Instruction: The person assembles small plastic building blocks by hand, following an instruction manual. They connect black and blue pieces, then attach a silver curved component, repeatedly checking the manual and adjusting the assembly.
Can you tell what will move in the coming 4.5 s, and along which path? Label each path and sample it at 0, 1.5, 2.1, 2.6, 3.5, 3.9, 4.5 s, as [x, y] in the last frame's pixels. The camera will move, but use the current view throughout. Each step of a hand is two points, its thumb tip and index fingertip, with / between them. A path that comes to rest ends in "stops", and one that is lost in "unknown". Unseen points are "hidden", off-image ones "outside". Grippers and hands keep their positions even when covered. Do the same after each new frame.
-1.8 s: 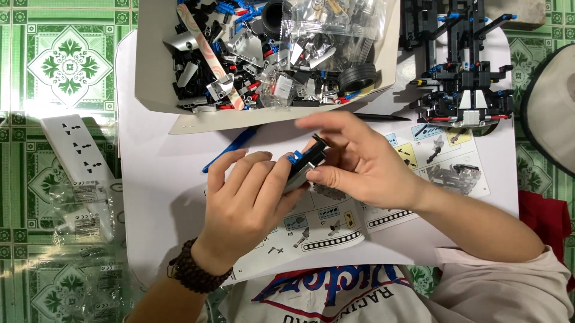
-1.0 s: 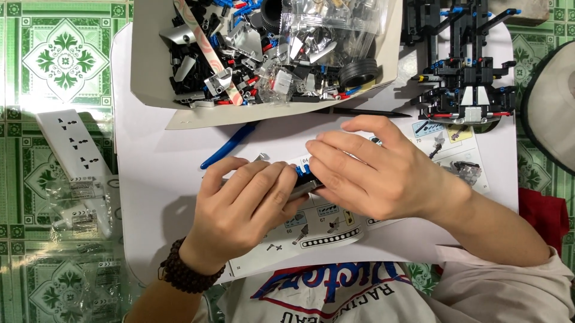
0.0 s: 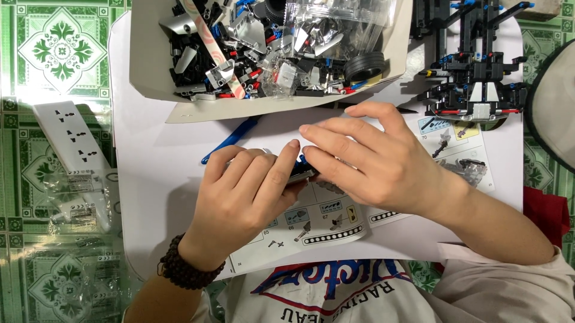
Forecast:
black and silver building-block assembly with blue pins: [295, 170] [292, 167] [298, 134] [300, 148] [308, 154] [302, 162] [302, 165]
left hand: [301, 175]/[292, 146] [303, 180]/[283, 149] [283, 155]/[263, 118] [295, 164]/[277, 136] [304, 170]/[298, 141] [311, 170]/[294, 146] [310, 176]/[293, 149]
right hand: [311, 166]/[310, 151] [308, 175]/[310, 153] [331, 133]/[334, 109] [311, 122]/[311, 126] [315, 138]/[321, 137] [310, 143]/[311, 142] [308, 144]/[313, 144]

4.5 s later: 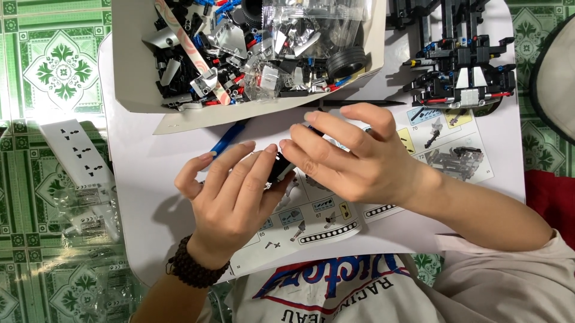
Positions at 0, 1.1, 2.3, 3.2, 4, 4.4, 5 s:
black and silver building-block assembly with blue pins: [280, 166] [276, 172] [281, 164] [166, 124] [244, 148] [255, 153] [255, 159]
left hand: [290, 176]/[273, 151] [291, 179]/[272, 150] [296, 184]/[274, 143] [186, 140]/[165, 143] [232, 160]/[240, 140] [238, 161]/[247, 152] [237, 172]/[239, 152]
right hand: [284, 146]/[289, 145] [297, 165]/[283, 157] [294, 176]/[287, 155] [354, 215]/[333, 189] [299, 190]/[280, 113] [325, 155]/[292, 123] [325, 153]/[287, 125]

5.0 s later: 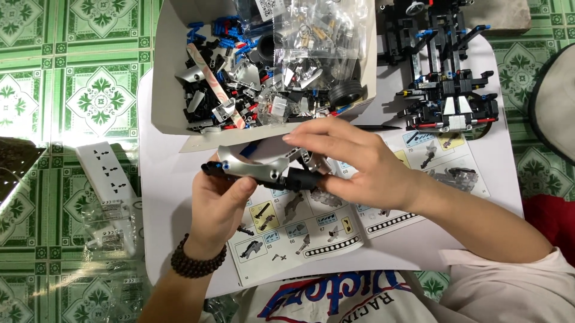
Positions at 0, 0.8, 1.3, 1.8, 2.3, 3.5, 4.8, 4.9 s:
black and silver building-block assembly with blue pins: [265, 170] [263, 175] [277, 142] [272, 153] [273, 155] [296, 153] [300, 143] [299, 144]
left hand: [249, 182]/[252, 165] [237, 168]/[237, 140] [244, 164]/[256, 139] [263, 168]/[262, 139] [266, 169]/[266, 143] [295, 196]/[279, 155] [286, 188]/[266, 146] [284, 187]/[268, 147]
right hand: [325, 167]/[291, 141] [307, 210]/[281, 153] [299, 181]/[288, 147] [290, 192]/[279, 154] [289, 195]/[281, 157] [297, 169]/[303, 172] [305, 161]/[305, 159] [304, 161]/[305, 158]

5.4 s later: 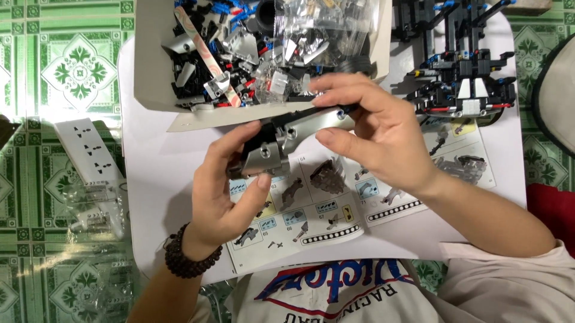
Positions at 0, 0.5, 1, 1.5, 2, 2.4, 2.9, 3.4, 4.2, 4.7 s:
black and silver building-block assembly with blue pins: [292, 135] [281, 135] [282, 137] [300, 166] [289, 166] [293, 175] [295, 176] [294, 171] [295, 168] [294, 165]
left hand: [264, 174]/[252, 128] [262, 166]/[244, 120] [265, 169]/[239, 136] [250, 189]/[261, 136] [258, 194]/[259, 146] [274, 202]/[271, 152] [279, 205]/[271, 159] [280, 198]/[268, 158] [281, 194]/[251, 168] [271, 188]/[254, 191]
right hand: [320, 134]/[317, 103] [316, 136]/[315, 113] [319, 140]/[313, 117] [360, 209]/[327, 145] [352, 168]/[308, 173] [312, 189]/[302, 152] [310, 188]/[303, 159] [309, 188]/[303, 156] [314, 181]/[302, 158] [313, 178]/[301, 155]

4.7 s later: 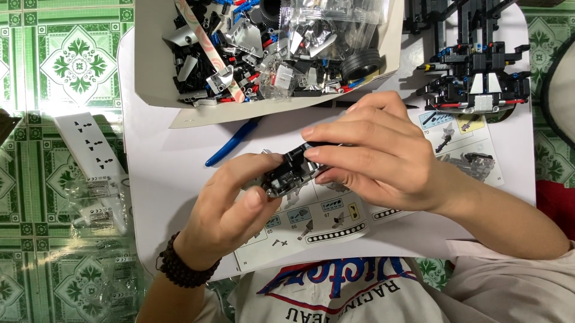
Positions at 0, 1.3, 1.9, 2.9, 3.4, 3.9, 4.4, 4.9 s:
black and silver building-block assembly with blue pins: [301, 164] [313, 128] [313, 115] [285, 138] [287, 140] [288, 141] [289, 138] [287, 149]
left hand: [276, 187]/[260, 193] [275, 156]/[274, 123] [265, 155]/[253, 117] [278, 164]/[262, 120] [286, 165]/[272, 122] [289, 166]/[275, 123] [283, 166]/[267, 123] [296, 172]/[269, 120]
right hand: [321, 177]/[309, 154] [340, 122]/[320, 104] [370, 128]/[342, 89] [320, 150]/[310, 115] [315, 142]/[310, 127] [315, 142]/[309, 132] [318, 148]/[312, 110] [309, 166]/[304, 135]

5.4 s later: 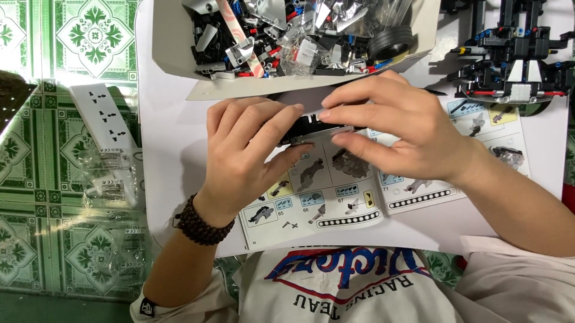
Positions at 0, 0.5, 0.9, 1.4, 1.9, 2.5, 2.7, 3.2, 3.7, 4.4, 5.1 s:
black and silver building-block assembly with blue pins: [308, 127] [309, 126] [310, 125] [311, 124] [310, 130] [313, 144] [316, 147] [313, 145] [306, 138] [306, 140] [309, 144]
left hand: [310, 142]/[299, 111] [309, 141]/[297, 108] [310, 140]/[298, 110] [309, 140]/[300, 108] [316, 142]/[296, 99] [320, 157]/[313, 131] [319, 160]/[316, 136] [322, 162]/[309, 122] [315, 149]/[292, 119] [310, 150]/[297, 115] [318, 150]/[301, 127]
right hand: [335, 137]/[325, 117] [336, 136]/[327, 111] [335, 134]/[334, 103] [333, 139]/[334, 100] [332, 139]/[332, 103] [335, 156]/[342, 124] [335, 161]/[343, 129] [331, 157]/[346, 127] [331, 154]/[339, 114] [346, 115]/[343, 109] [351, 104]/[341, 106]

